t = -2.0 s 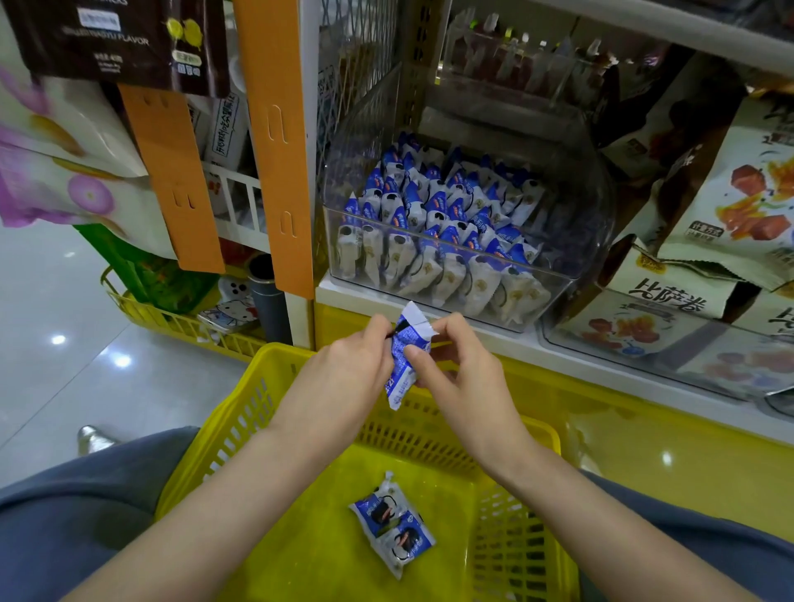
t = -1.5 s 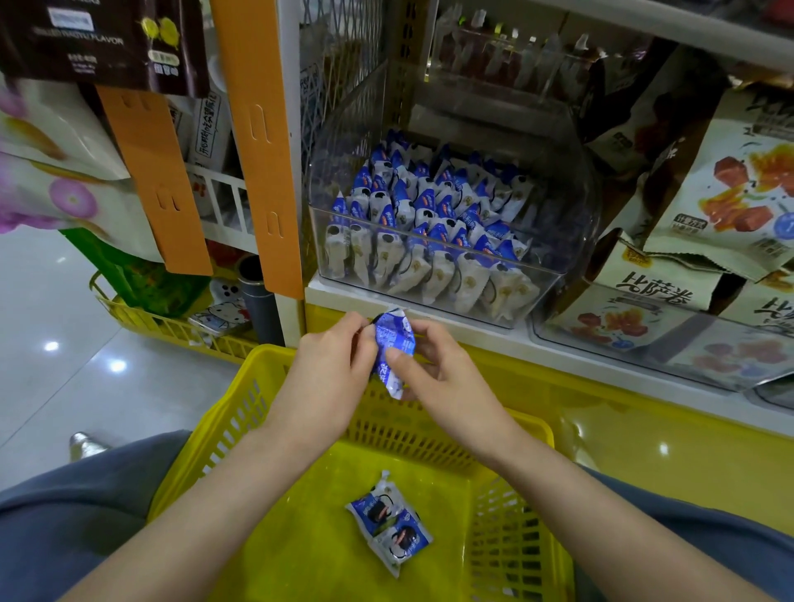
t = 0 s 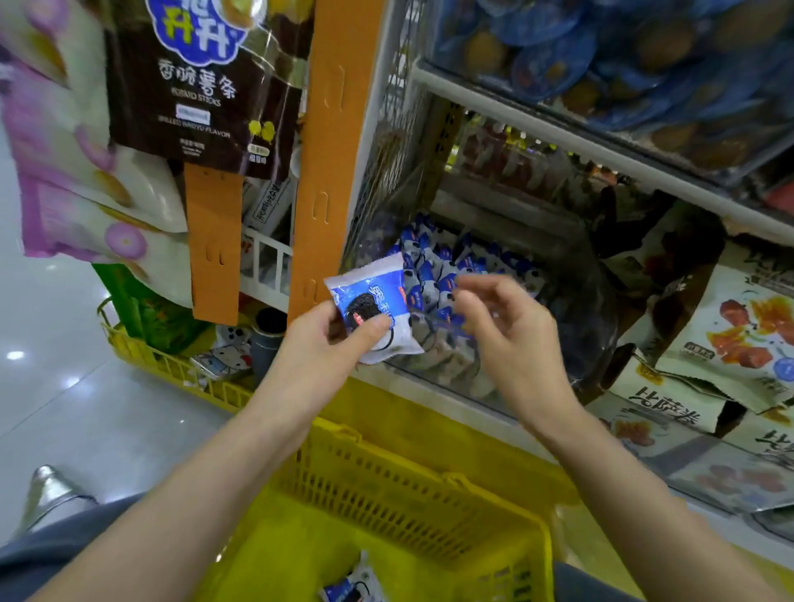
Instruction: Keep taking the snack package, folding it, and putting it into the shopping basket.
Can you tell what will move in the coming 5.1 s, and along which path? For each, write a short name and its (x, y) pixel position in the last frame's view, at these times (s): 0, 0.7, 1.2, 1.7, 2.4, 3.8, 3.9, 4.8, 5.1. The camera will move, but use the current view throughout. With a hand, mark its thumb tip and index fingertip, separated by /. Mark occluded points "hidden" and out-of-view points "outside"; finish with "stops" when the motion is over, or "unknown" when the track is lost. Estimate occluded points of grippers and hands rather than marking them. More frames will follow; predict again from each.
blue and white cookie packet: (375, 309) (380, 247) (386, 272) (372, 300) (476, 224) hidden hidden hidden hidden
blue and white cookie packet: hidden hidden (462, 211) (392, 341) (363, 316) (402, 300) (399, 324) (424, 422) (443, 368)
left hand: (387, 316)/(390, 304) (396, 254)/(392, 243) (394, 267)/(394, 255) (407, 307)/(418, 300) (378, 276)/(386, 274) (414, 291)/(416, 270) (408, 312)/(408, 289) (434, 388)/(426, 385) (427, 378)/(417, 354)
right hand: (457, 292)/(449, 277) (457, 234)/(465, 241) (481, 184)/(477, 185) (410, 288)/(408, 308) (488, 214)/(480, 231) (456, 206)/(440, 222) (452, 229)/(427, 242) (445, 380)/(444, 395) (479, 372)/(467, 377)

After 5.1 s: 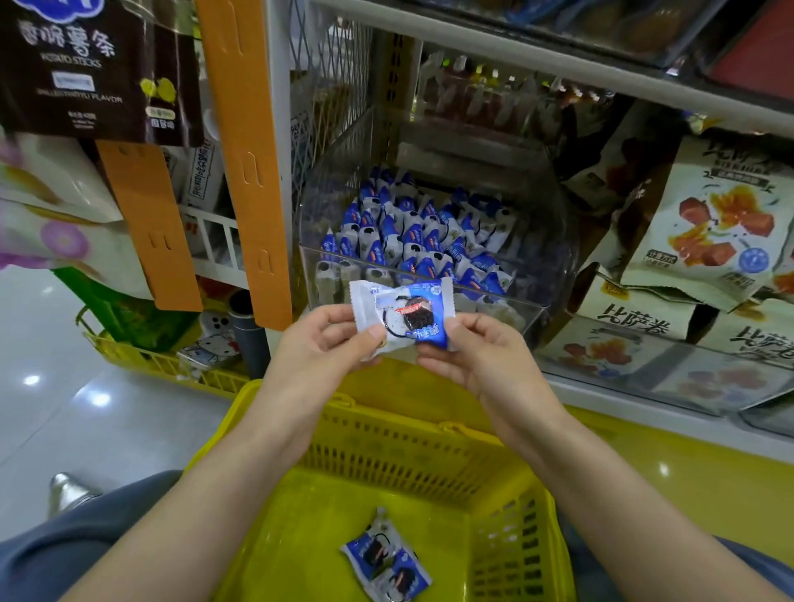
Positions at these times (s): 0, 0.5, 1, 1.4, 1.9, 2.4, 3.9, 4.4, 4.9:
blue and white cookie packet: (403, 317) (380, 376) (398, 380) (378, 335) (400, 342) (410, 346) (364, 350) (356, 323) (450, 165)
left hand: (384, 328)/(374, 307) (381, 332)/(380, 345) (382, 342)/(373, 342) (366, 308)/(395, 328) (390, 331)/(382, 296) (390, 345)/(401, 323) (341, 332)/(363, 332) (307, 285)/(337, 296) (368, 257)/(362, 275)
right hand: (441, 315)/(430, 322) (383, 373)/(397, 334) (411, 340)/(412, 350) (393, 368)/(393, 365) (404, 339)/(395, 340) (404, 340)/(405, 333) (335, 392)/(368, 332) (350, 334)/(346, 295) (449, 162)/(453, 180)

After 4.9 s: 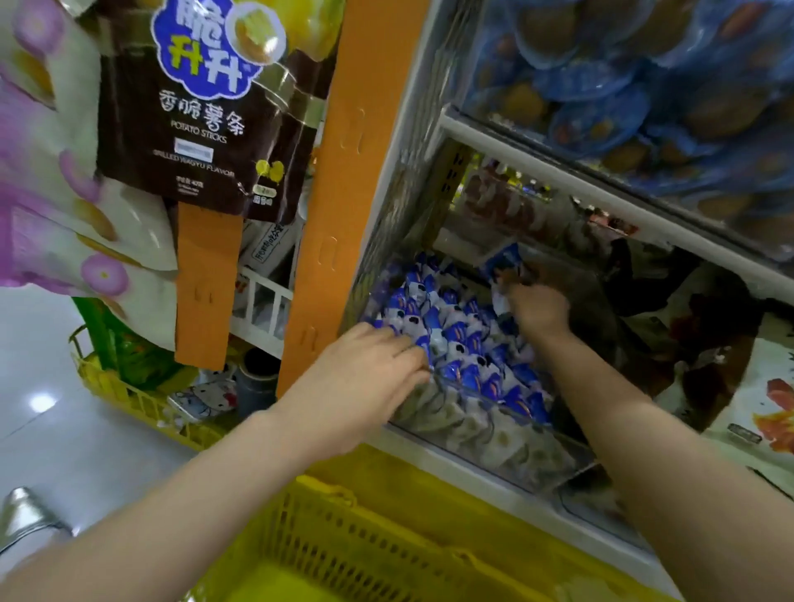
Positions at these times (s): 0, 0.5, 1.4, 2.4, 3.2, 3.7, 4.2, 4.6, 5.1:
blue and white cookie packet: (505, 272) (474, 265) (485, 286) hidden hidden hidden hidden hidden hidden
blue and white cookie packet: hidden hidden hidden hidden (503, 315) (425, 548) (420, 582) (437, 529) (410, 520)
left hand: (433, 367)/(414, 378) (427, 362)/(417, 379) (430, 361)/(421, 375) (428, 362)/(420, 377) (419, 397)/(427, 347) (430, 498)/(437, 493) (431, 506)/(427, 532) (446, 514)/(427, 496) (399, 472)/(403, 496)
right hand: (506, 270)/(504, 285) (475, 266)/(487, 254) (482, 295)/(493, 290) (498, 286)/(502, 295) (539, 294)/(527, 284) (453, 496)/(437, 514) (436, 523)/(433, 525) (471, 485)/(466, 498) (409, 547)/(434, 473)

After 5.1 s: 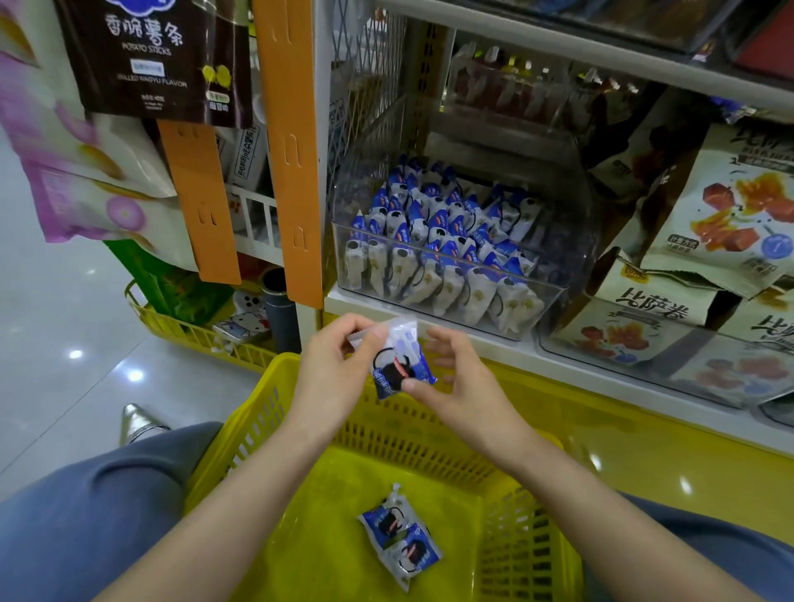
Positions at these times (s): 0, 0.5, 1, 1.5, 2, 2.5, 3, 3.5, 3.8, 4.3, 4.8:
blue and white cookie packet: (397, 359) (406, 389) (403, 326) (417, 342) (418, 352) (412, 362) (401, 341) (399, 341) (398, 349) (405, 347) (498, 143)
left hand: (381, 323)/(387, 339) (408, 343)/(410, 359) (387, 319)/(409, 330) (410, 344)/(400, 315) (403, 347)/(410, 324) (398, 343)/(400, 338) (385, 338)/(404, 318) (373, 318)/(393, 315) (386, 309)/(396, 320) (384, 302)/(398, 318) (415, 226)/(418, 214)
right hand: (398, 377)/(418, 328) (408, 355)/(410, 353) (409, 366)/(404, 358) (428, 329)/(406, 324) (408, 344)/(422, 328) (400, 358)/(405, 327) (395, 354)/(398, 307) (406, 346)/(408, 325) (408, 352)/(406, 333) (406, 353)/(400, 337) (495, 141)/(509, 140)

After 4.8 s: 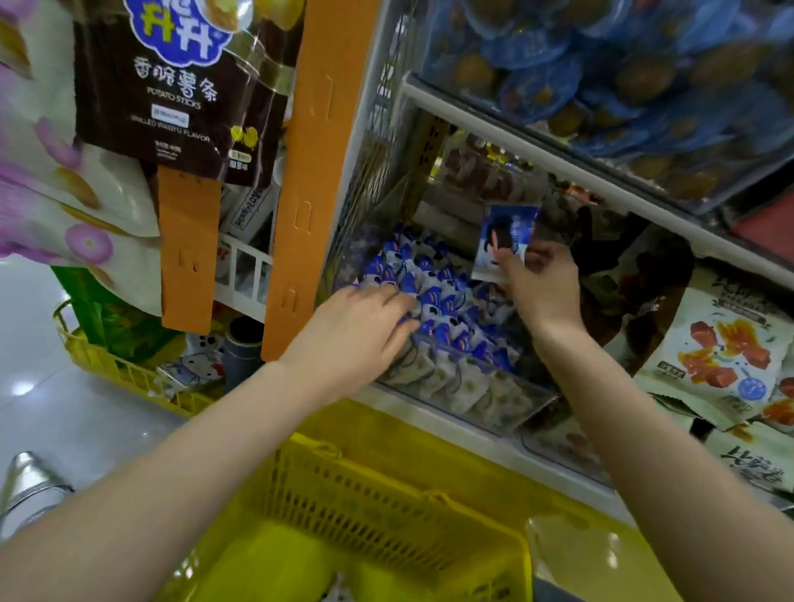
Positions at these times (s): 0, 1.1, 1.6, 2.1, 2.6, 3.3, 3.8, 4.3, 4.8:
blue and white cookie packet: (505, 242) (475, 242) (471, 257) hidden hidden hidden hidden hidden hidden
blue and white cookie packet: hidden hidden hidden hidden hidden (412, 354) (378, 492) (404, 472) (413, 460)
left hand: (421, 314)/(421, 298) (410, 319)/(398, 330) (409, 321)/(397, 326) (381, 329)/(384, 315) (388, 328)/(387, 322) (375, 361)/(377, 341) (384, 448)/(389, 453) (388, 433)/(417, 452) (417, 474)/(413, 451)
right hand: (503, 241)/(515, 241) (467, 259)/(483, 251) (471, 268)/(483, 259) (491, 243)/(487, 258) (488, 254)/(495, 260) (438, 310)/(435, 323) (385, 450)/(379, 462) (423, 427)/(414, 441) (405, 451)/(389, 440)

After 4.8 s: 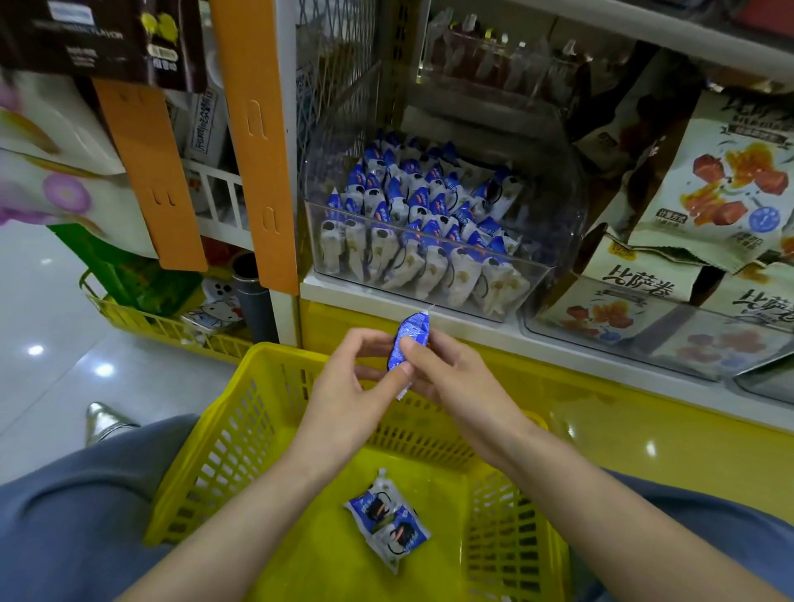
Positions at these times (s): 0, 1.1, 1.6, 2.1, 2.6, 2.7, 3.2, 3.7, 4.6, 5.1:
blue and white cookie packet: (409, 348) (402, 350) (388, 335) (397, 308) (488, 126) (492, 123) hidden hidden hidden hidden
blue and white cookie packet: hidden hidden hidden hidden hidden hidden hidden hidden (491, 154) (396, 178)
left hand: (413, 358)/(405, 338) (388, 349)/(395, 335) (354, 319)/(379, 325) (390, 294)/(387, 283) (402, 211)/(406, 190) (399, 221)/(397, 217) (382, 218)/(375, 233) (385, 218)/(381, 231) (388, 218)/(382, 236) (365, 205)/(362, 187)
right hand: (400, 341)/(387, 336) (396, 342)/(388, 320) (387, 352)/(394, 325) (410, 319)/(401, 301) (493, 117)/(499, 135) (495, 116)/(507, 132) (473, 150)/(490, 151) (485, 150)/(485, 163) (497, 121)/(496, 132) (418, 130)/(408, 128)

